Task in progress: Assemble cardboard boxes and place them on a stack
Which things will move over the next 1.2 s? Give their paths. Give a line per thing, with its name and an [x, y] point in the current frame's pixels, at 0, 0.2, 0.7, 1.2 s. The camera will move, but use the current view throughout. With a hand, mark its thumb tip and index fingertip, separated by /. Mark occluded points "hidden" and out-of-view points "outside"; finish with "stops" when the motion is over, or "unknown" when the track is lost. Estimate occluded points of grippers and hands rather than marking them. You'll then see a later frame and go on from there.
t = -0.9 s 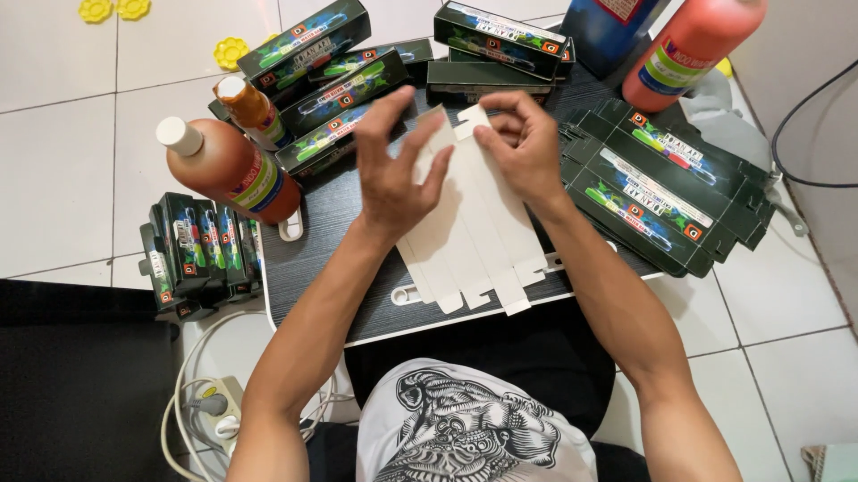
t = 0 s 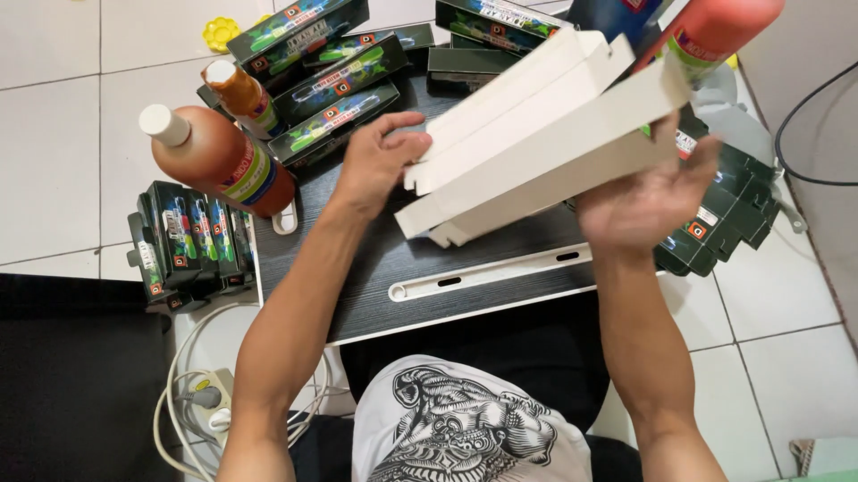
white unfolded cardboard box blank: [536, 141] [492, 177] [458, 207] [470, 229]
left hand: [428, 140]/[423, 121] [419, 140]/[424, 130] [428, 145]/[406, 97] [448, 145]/[456, 150]
right hand: [720, 137]/[658, 57] [640, 66]/[548, 94] [465, 164]/[467, 142] [467, 143]/[466, 135]

